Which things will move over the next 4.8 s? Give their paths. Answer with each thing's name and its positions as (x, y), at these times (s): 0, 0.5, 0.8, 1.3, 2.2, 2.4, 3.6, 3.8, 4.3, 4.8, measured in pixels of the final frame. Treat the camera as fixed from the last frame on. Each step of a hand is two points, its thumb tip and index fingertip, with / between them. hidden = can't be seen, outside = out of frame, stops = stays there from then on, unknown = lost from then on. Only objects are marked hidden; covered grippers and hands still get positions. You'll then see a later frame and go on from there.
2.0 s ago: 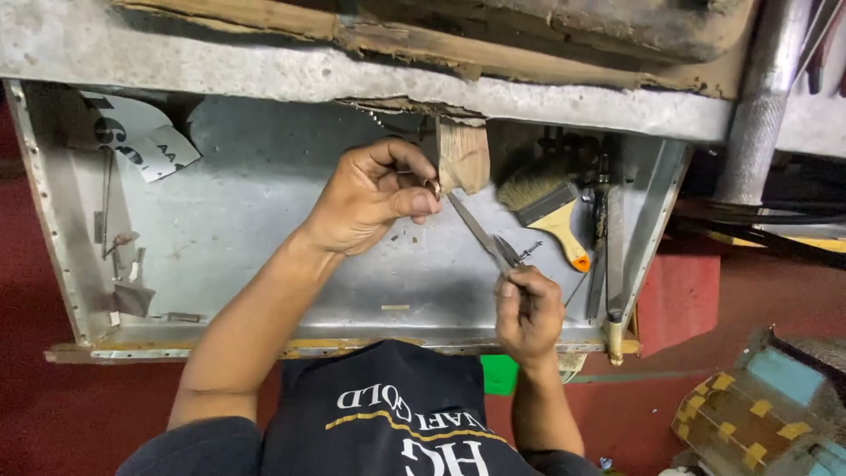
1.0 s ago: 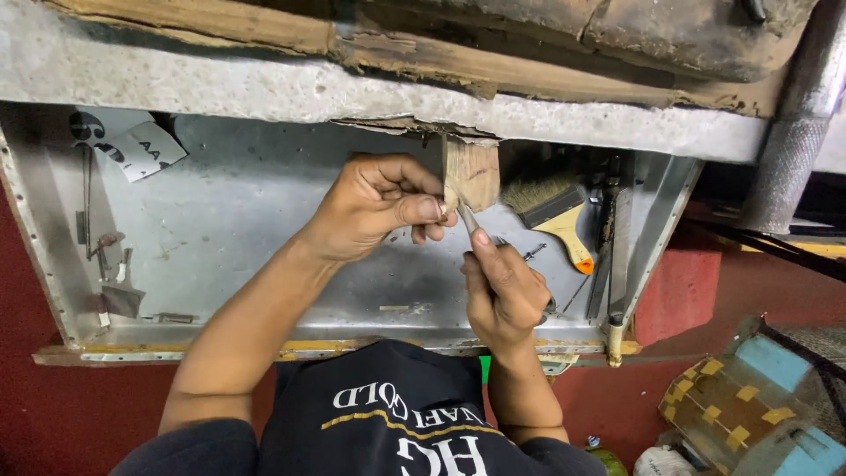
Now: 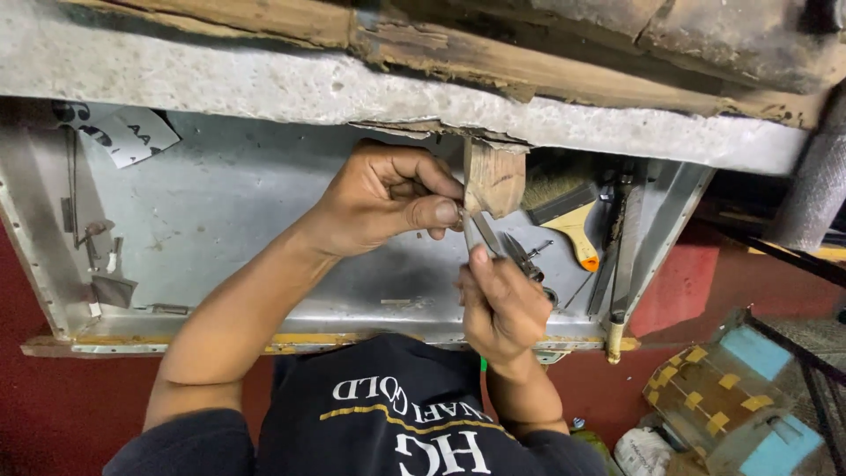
right hand: (469, 267)/(467, 254) (470, 263)/(468, 255) (475, 270)/(473, 260) (475, 256)/(468, 245) (482, 266)/(474, 256) (480, 265)/(474, 252) (493, 260)/(475, 246) (496, 263)/(487, 247) (494, 268)/(478, 255) (492, 276)/(480, 263)

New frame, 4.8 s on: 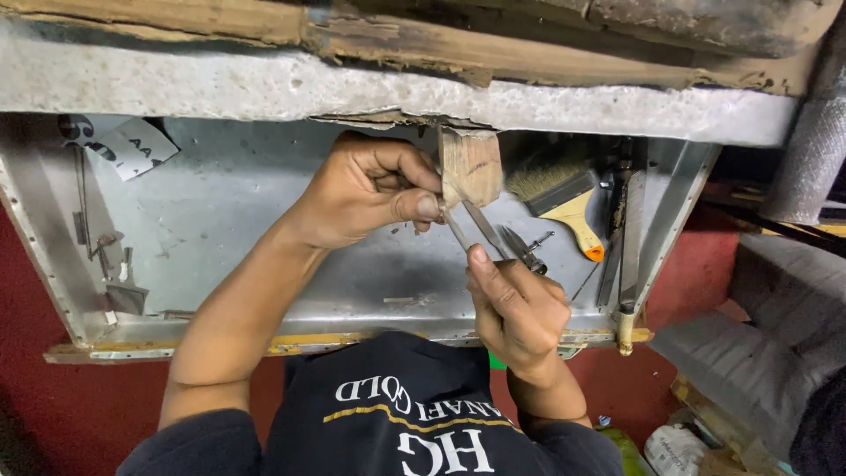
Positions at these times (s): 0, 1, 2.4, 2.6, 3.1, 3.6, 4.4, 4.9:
small gold ring: (442, 206) (436, 204) (432, 203) (435, 199) (408, 200) (410, 206) (408, 205) hidden
slim metal needle file: (467, 247) (457, 228) (440, 202) (471, 220) (466, 284) (476, 312) stops
paintbrush with orange-tipped handle: (566, 204) (566, 204) (566, 204) (566, 204) (566, 204) (569, 209) (599, 323) (516, 281)
left hand: (435, 206)/(438, 197) (432, 210)/(435, 198) (436, 201)/(434, 195) (432, 197)/(433, 192) (405, 199)/(414, 182) (408, 205)/(415, 183) (410, 219)/(397, 210) (431, 238)/(436, 222)
right hand: (481, 267)/(467, 254) (475, 255)/(457, 238) (461, 239)/(447, 222) (485, 256)/(482, 238) (466, 305)/(473, 294) (586, 261)/(604, 258) (608, 361)/(616, 329) (505, 294)/(519, 283)

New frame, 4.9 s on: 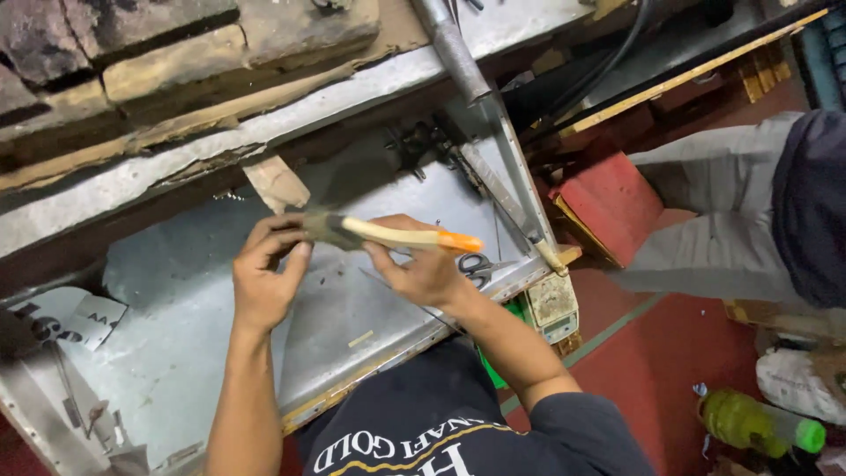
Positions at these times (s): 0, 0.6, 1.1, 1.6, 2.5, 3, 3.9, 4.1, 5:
small gold ring: hidden hidden hidden (273, 227) (289, 220) (299, 216) (292, 214) stops
slim metal needle file: (434, 315) (434, 315) (434, 315) (434, 315) (338, 233) (364, 236) (346, 234) (356, 240) (345, 233)
paintbrush with orange-tipped handle: (370, 233) (321, 274) (390, 218) (434, 188) (417, 187) stops
left hand: (306, 243)/(307, 233) (202, 244)/(262, 200) (316, 247)/(311, 223) (282, 232)/(262, 227) (283, 218)/(286, 211) (292, 216)/(296, 211) (288, 214)/(292, 213) stops
right hand: (363, 242)/(362, 228) (342, 273)/(317, 252) (401, 221)/(387, 217) (444, 227)/(441, 216) (335, 246)/(319, 228) (360, 246)/(347, 233) (339, 238)/(324, 230) (347, 240)/(329, 232) (341, 232)/(322, 227)

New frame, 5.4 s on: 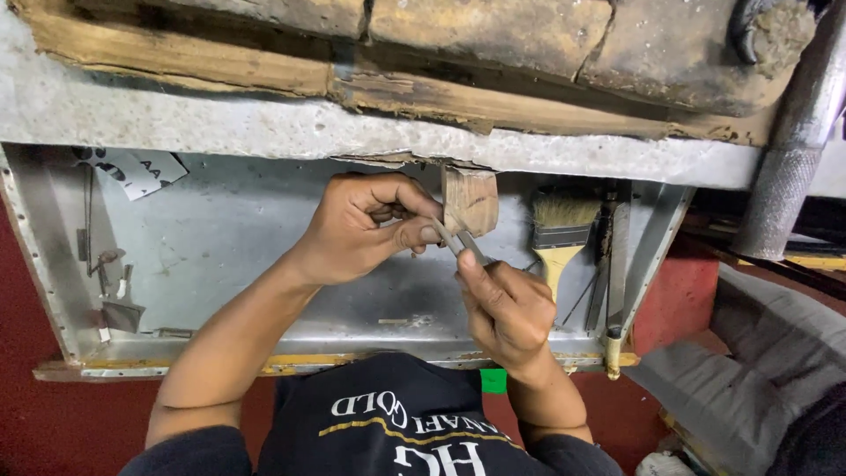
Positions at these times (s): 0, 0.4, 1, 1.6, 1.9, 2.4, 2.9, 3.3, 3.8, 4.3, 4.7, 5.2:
small gold ring: (439, 231) (439, 232) (440, 232) (444, 235) (443, 234) (444, 233) (443, 234) (441, 233) (442, 291) (439, 225) (437, 231) (434, 230)
slim metal needle file: (460, 253) (460, 252) (462, 254) (485, 256) (472, 273) (464, 252) (472, 272) (462, 255) (485, 309) (502, 269) (496, 281) (481, 286)
left hand: (436, 229)/(438, 223) (437, 228)/(438, 222) (437, 226)/(437, 220) (438, 229)/(441, 221) (436, 229)/(440, 223) (437, 231)/(438, 221) (435, 231)/(438, 223) (438, 230)/(439, 222) (443, 285)/(447, 270) (436, 224)/(437, 208) (433, 236)/(436, 223) (428, 237)/(430, 223)
right hand: (472, 270)/(457, 256) (476, 272)/(460, 258) (483, 271)/(460, 257) (498, 269)/(485, 255) (485, 288)/(471, 277) (486, 273)/(459, 258) (487, 287)/(471, 275) (481, 277)/(460, 261) (448, 306)/(452, 289) (503, 285)/(501, 264) (509, 312)/(513, 303) (513, 314)/(503, 305)

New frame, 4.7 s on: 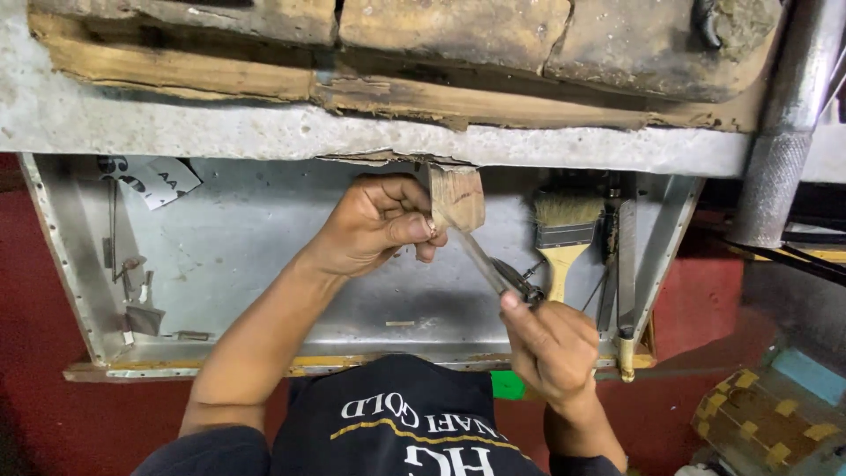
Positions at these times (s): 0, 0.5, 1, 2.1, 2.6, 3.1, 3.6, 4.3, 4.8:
slim metal needle file: (492, 275) (476, 280) (444, 263) (448, 249) (459, 256) (457, 257) (455, 256) (447, 244) (488, 258)
left hand: (427, 232)/(430, 219) (423, 233)/(425, 219) (425, 231)/(422, 216) (426, 229)/(424, 219) (428, 229)/(424, 220) (425, 231)/(421, 218) (417, 231)/(423, 216) (426, 229)/(422, 219) (418, 241)/(415, 227)
right hand: (508, 307)/(509, 296) (511, 307)/(499, 298) (486, 292)/(475, 287) (507, 286)/(471, 268) (519, 297)/(481, 276) (516, 298)/(480, 277) (514, 286)/(488, 280) (509, 287)/(468, 266) (522, 291)/(500, 282)

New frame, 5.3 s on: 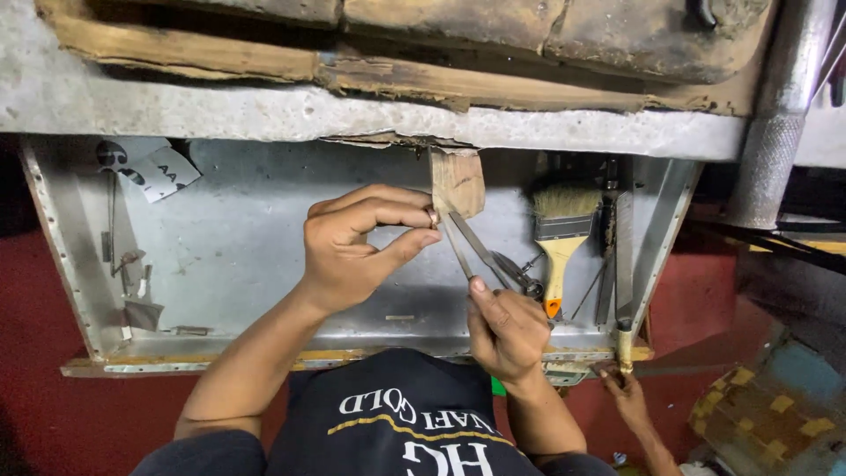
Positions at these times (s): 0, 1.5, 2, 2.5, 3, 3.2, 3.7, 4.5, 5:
slim metal needle file: (465, 266) (458, 256) (456, 249) (462, 266) (455, 248) (452, 244) (465, 264) (468, 242) (467, 244)
right hand: (477, 296)/(470, 282) (472, 277)/(457, 273) (475, 279)/(458, 272) (479, 291)/(461, 283) (475, 274)/(456, 268) (472, 268)/(453, 264) (482, 285)/(467, 283) (484, 267)/(466, 261) (484, 270)/(468, 262)

